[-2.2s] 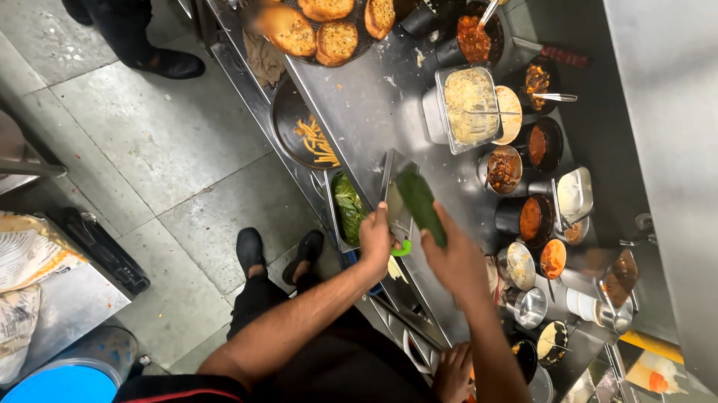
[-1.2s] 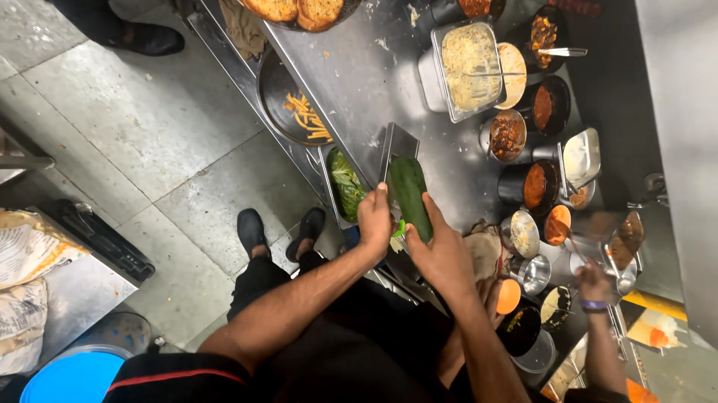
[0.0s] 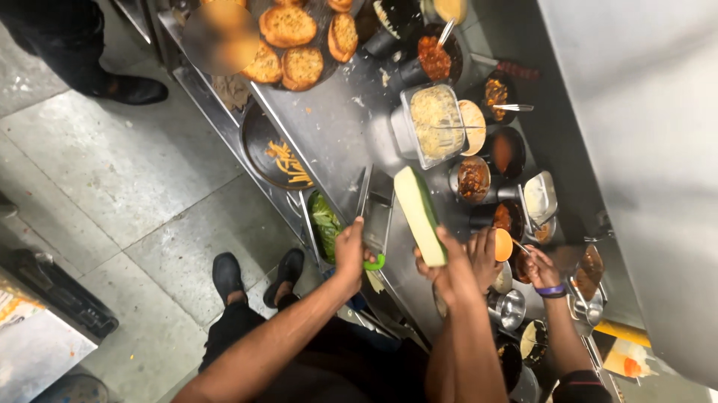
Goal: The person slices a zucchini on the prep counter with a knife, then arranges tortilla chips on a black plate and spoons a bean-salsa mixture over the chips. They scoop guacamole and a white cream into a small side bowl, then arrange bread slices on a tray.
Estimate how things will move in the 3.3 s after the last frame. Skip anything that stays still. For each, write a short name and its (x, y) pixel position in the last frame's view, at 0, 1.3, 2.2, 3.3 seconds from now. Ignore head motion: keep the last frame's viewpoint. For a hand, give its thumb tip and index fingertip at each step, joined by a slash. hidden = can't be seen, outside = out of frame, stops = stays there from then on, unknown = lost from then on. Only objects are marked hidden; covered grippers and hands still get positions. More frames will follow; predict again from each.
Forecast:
green zucchini: (420, 216) (396, 237) (395, 214) (463, 320)
metal slicer with green handle: (375, 218) (388, 216) (387, 209) (431, 252)
left hand: (359, 218)/(367, 235) (377, 223)/(389, 234) (373, 220)/(388, 230) (425, 264)/(418, 270)
right hand: (440, 231)/(425, 223) (396, 267)/(420, 238) (391, 240)/(417, 209) (502, 368)/(475, 353)

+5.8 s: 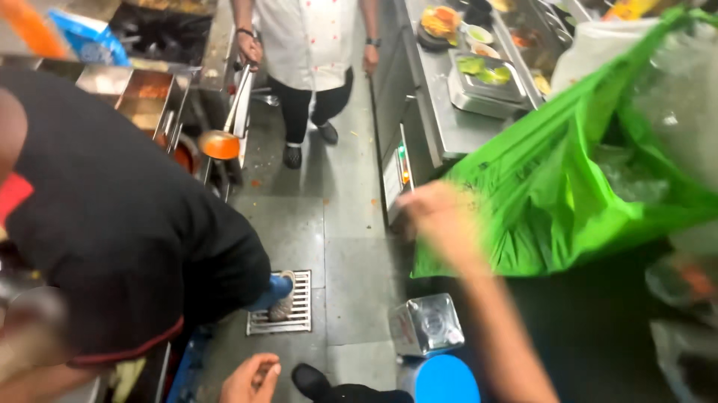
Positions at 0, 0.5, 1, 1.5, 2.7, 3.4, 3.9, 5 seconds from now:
left hand: (273, 364)/(269, 359) outside outside unknown
right hand: (401, 222)/(395, 219) (298, 222)/(292, 222) outside outside unknown

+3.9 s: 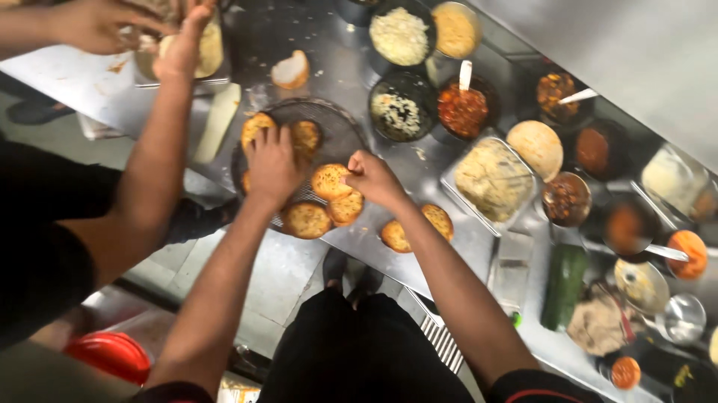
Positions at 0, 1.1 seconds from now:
toasted bread slice: (332, 181) (423, 236)
toasted bread slice: (303, 137) (394, 246)
left hand: (306, 159)/(286, 130) (389, 269)/(391, 240)
right hand: (345, 181)/(353, 171) (426, 264)/(435, 242)

